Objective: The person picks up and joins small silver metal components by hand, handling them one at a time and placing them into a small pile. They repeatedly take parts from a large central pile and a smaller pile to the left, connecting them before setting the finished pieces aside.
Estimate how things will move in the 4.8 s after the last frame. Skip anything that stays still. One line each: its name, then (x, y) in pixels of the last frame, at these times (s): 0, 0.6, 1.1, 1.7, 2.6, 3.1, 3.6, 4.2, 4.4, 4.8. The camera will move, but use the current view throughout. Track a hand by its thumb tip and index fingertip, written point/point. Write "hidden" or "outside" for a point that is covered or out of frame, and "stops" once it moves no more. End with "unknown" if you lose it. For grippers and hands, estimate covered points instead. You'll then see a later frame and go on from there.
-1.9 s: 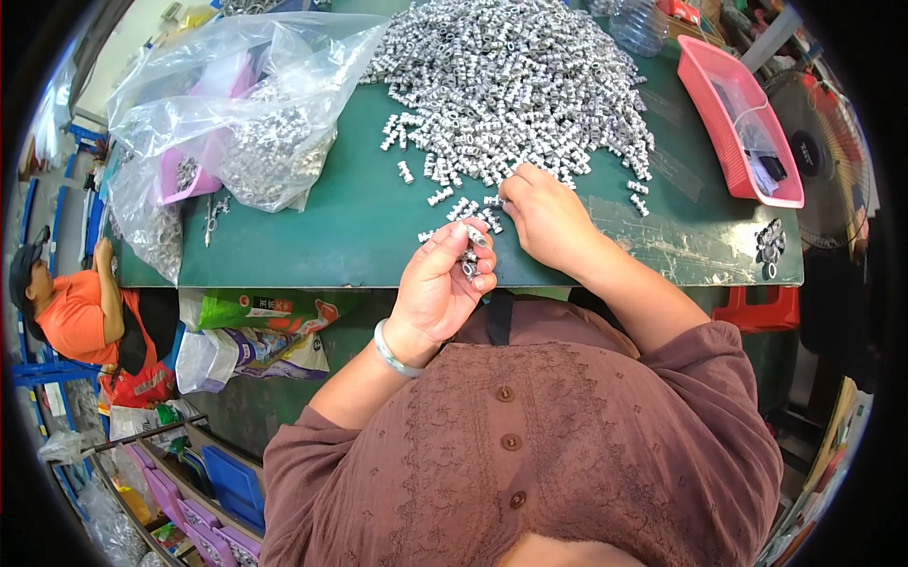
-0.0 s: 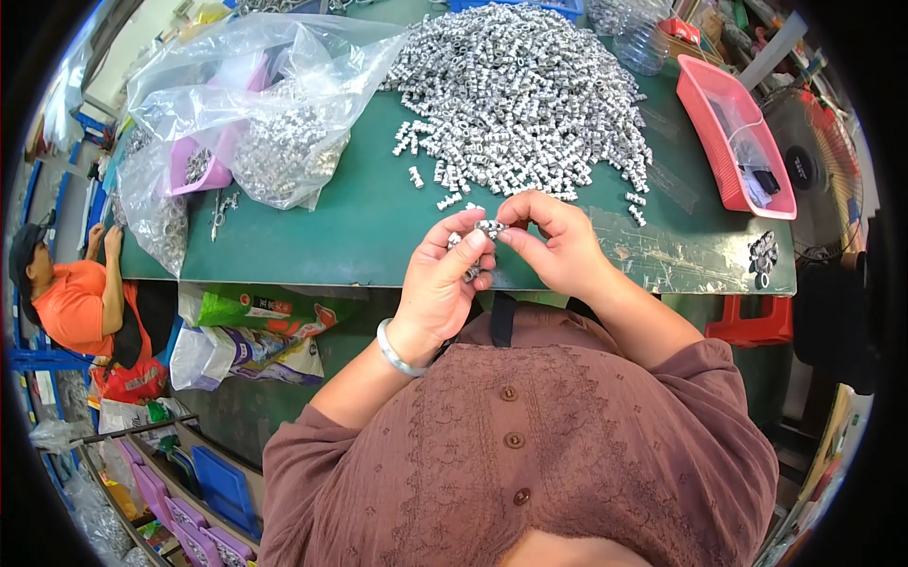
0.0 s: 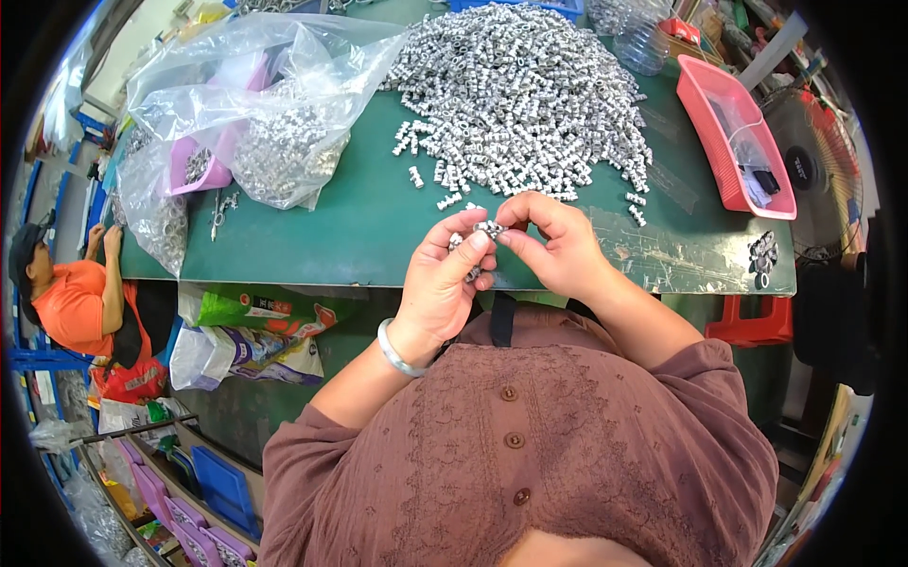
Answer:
handful of silver metal parts: (464, 258) (453, 258) (441, 260) (453, 263) (455, 265) (447, 264) (461, 270) (464, 274) (455, 269) (427, 265)
small silver metal part: (490, 228) (451, 232) hidden hidden hidden hidden hidden hidden hidden hidden
small silver metal part: hidden hidden (486, 237) (491, 222) (459, 235) (448, 235) hidden hidden hidden hidden
small silver metal part: hidden hidden hidden hidden (485, 243) (487, 234) (483, 238) (477, 239) (461, 232) hidden
left hand: (469, 230)/(477, 219) (435, 221)/(455, 225) (423, 235)/(443, 225) (466, 241)/(470, 229) (440, 232)/(454, 222) (435, 230)/(450, 222) (462, 242)/(474, 226) (471, 246)/(477, 224) (445, 233)/(462, 222) (409, 238)/(431, 230)
right hand: (505, 234)/(504, 220) (498, 248)/(498, 228) (504, 241)/(503, 230) (507, 231)/(509, 220) (496, 254)/(498, 236) (503, 245)/(506, 236) (503, 246)/(506, 235) (500, 252)/(506, 240) (500, 248)/(501, 234) (480, 259)/(477, 239)

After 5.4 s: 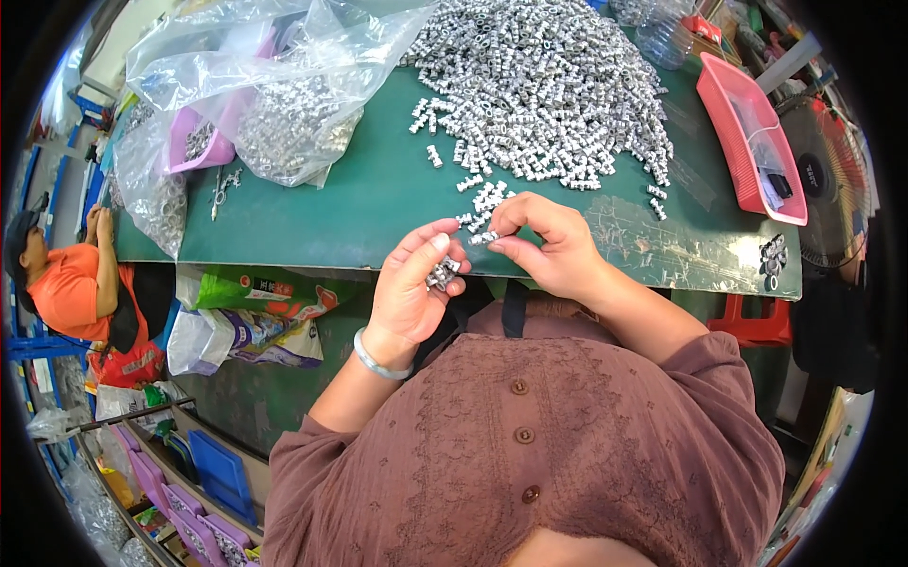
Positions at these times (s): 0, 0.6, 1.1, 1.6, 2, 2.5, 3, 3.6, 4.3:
handful of silver metal parts: (441, 272) (448, 269) (431, 258) (448, 263) (451, 264) (467, 265) (426, 256) (435, 249) (443, 250)
small silver metal part: (482, 238) (451, 234) hidden hidden hidden hidden hidden hidden hidden
small silver metal part: hidden hidden (500, 226) (505, 219) (498, 226) (481, 231) hidden hidden hidden
left hand: (436, 236)/(450, 227) (432, 229)/(453, 229) (415, 231)/(437, 220) (449, 234)/(458, 223) (467, 244)/(466, 235) (457, 227)/(469, 219) (409, 225)/(426, 210) (447, 233)/(449, 212) (431, 211)/(449, 215)
right hand: (496, 244)/(504, 232) (492, 240)/(485, 217) (509, 230)/(507, 216) (517, 232)/(516, 217) (511, 235)/(517, 223) (503, 244)/(512, 227) (485, 235)/(487, 216) (484, 227)/(476, 227) (517, 191)/(512, 186)

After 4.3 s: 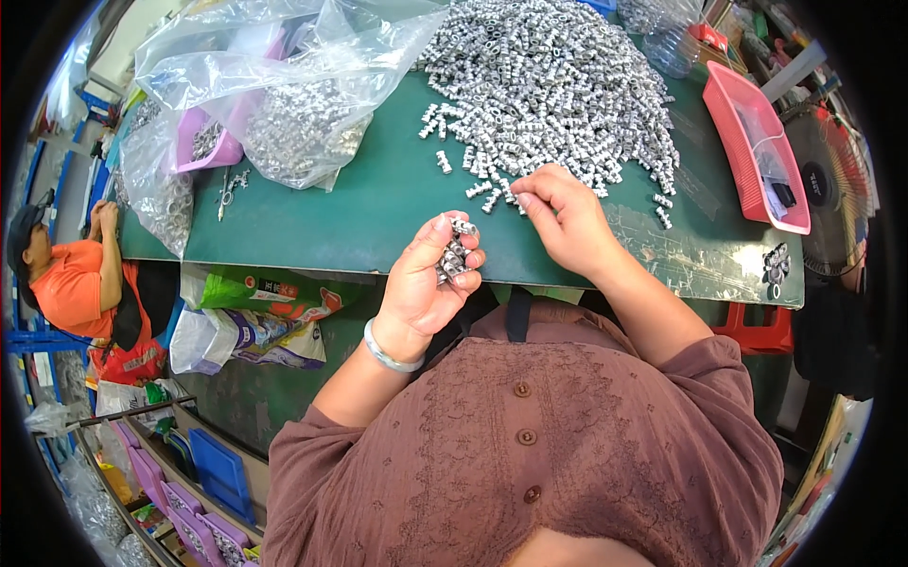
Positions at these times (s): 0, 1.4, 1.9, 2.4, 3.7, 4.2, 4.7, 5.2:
handful of silver metal parts: (451, 257) (480, 269) (474, 265) (479, 267) (479, 255) (467, 257) (457, 252) (453, 243)
small silver metal part: (519, 204) (507, 231) (497, 230) (497, 236) hidden hidden hidden hidden
small silver metal part: hidden hidden hidden hidden (507, 237) (472, 232) hidden hidden
left hand: (439, 218)/(457, 221) (483, 231)/(490, 233) (473, 231)/(480, 217) (474, 231)/(490, 221) (497, 243)/(504, 222) (456, 225)/(473, 221) (446, 218)/(464, 222) (442, 207)/(458, 212)
right hand: (525, 198)/(520, 193) (514, 237)/(515, 218) (511, 242)/(514, 227) (507, 249)/(511, 235) (527, 241)/(523, 237) (522, 206)/(516, 195) (512, 211)/(517, 196) (511, 213)/(523, 206)

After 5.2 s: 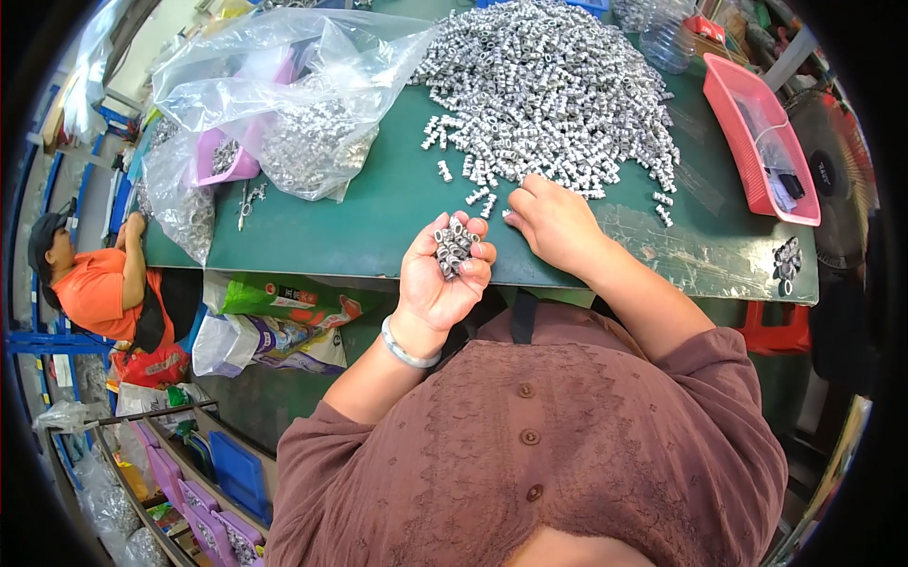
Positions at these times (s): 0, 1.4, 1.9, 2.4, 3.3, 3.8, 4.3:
small silver metal part: (506, 214) (497, 195) (502, 209) (497, 215) (442, 257) (458, 255) (473, 242)
small silver metal part: hidden hidden hidden hidden hidden (508, 226) (511, 202)
left hand: (442, 215)/(456, 219) (492, 201)/(489, 183) (490, 220)/(482, 201) (493, 226)/(483, 209) (434, 258)/(437, 243) (444, 248)/(458, 219) (460, 236)/(481, 208)
right hand: (512, 218)/(523, 211) (506, 170)/(500, 187) (520, 201)/(509, 202) (521, 208)/(510, 207) (511, 202)/(503, 195) (526, 221)/(522, 216) (528, 207)/(530, 198)

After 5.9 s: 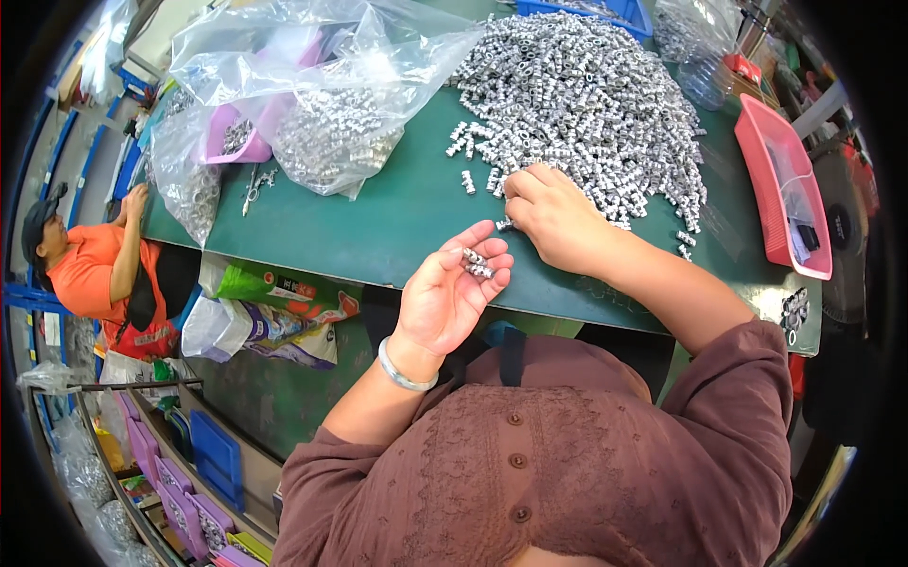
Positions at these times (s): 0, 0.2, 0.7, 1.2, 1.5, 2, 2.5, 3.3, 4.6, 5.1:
small bunch of silver metal parts: (477, 264) (485, 264) (498, 262) (518, 260) (513, 255) (504, 257) (504, 271) (504, 256) (512, 266) (505, 269)
small silver metal part: (504, 224) (512, 220) (537, 227) (539, 230) (517, 226) hidden hidden hidden hidden hidden
small silver metal part: hidden hidden hidden hidden hidden hidden (547, 214) (506, 228) hidden hidden
small silver metal part: hidden hidden hidden hidden hidden hidden hidden hidden (528, 233) (508, 234)
left hand: (457, 248)/(488, 226) (465, 249)/(497, 225) (513, 266)/(515, 224) (514, 229)/(527, 226) (503, 223)/(516, 231) (490, 235)/(506, 234) (511, 240)/(517, 234) (501, 224)/(519, 225) (510, 230)/(520, 225) (496, 227)/(515, 233)
right hand: (527, 222)/(522, 215) (534, 225)/(530, 215) (556, 235)/(557, 222) (560, 242)/(562, 227) (569, 222)/(571, 207) (564, 227)/(570, 213) (566, 219)/(566, 217) (584, 229)/(584, 219) (566, 232)/(566, 209) (571, 225)/(574, 221)

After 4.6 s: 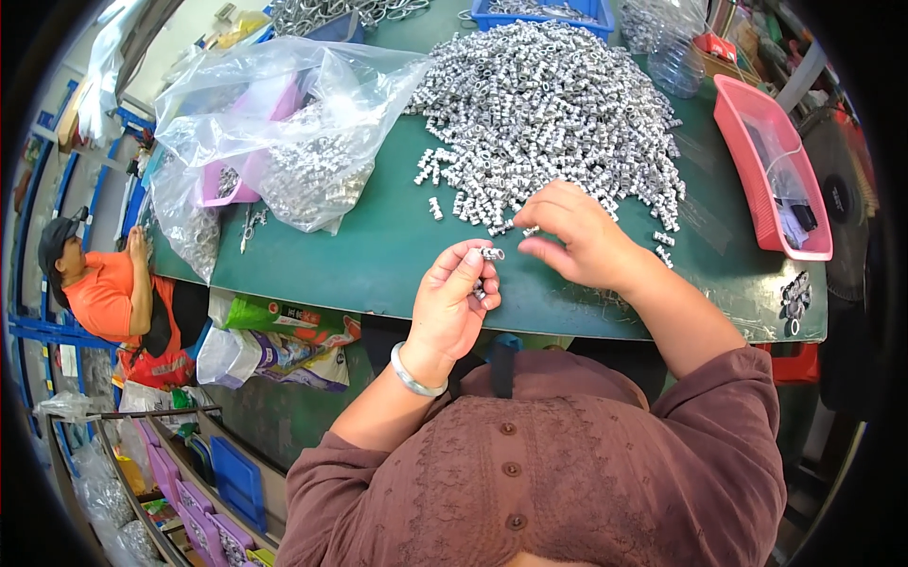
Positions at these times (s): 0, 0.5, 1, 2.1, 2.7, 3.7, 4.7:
small bunch of silver metal parts: (478, 288) (468, 292) (459, 276) (458, 280) (470, 279) (461, 267) (493, 257)
small silver metal part: (491, 254) (468, 258) hidden hidden hidden hidden hidden
small silver metal part: (531, 231) (529, 237) (524, 226) (540, 230) (525, 233) (521, 223) (551, 213)
left hand: (473, 253)/(483, 246) (456, 253)/(474, 256) (438, 253)/(453, 247) (446, 260)/(461, 244) (457, 259)/(469, 247) (465, 263)/(463, 243) (495, 247)/(500, 230)
right hand: (529, 249)/(525, 226) (540, 240)/(542, 235) (533, 233)/(534, 227) (540, 238)/(536, 227) (536, 236)/(530, 228) (527, 235)/(518, 208) (561, 220)/(549, 200)

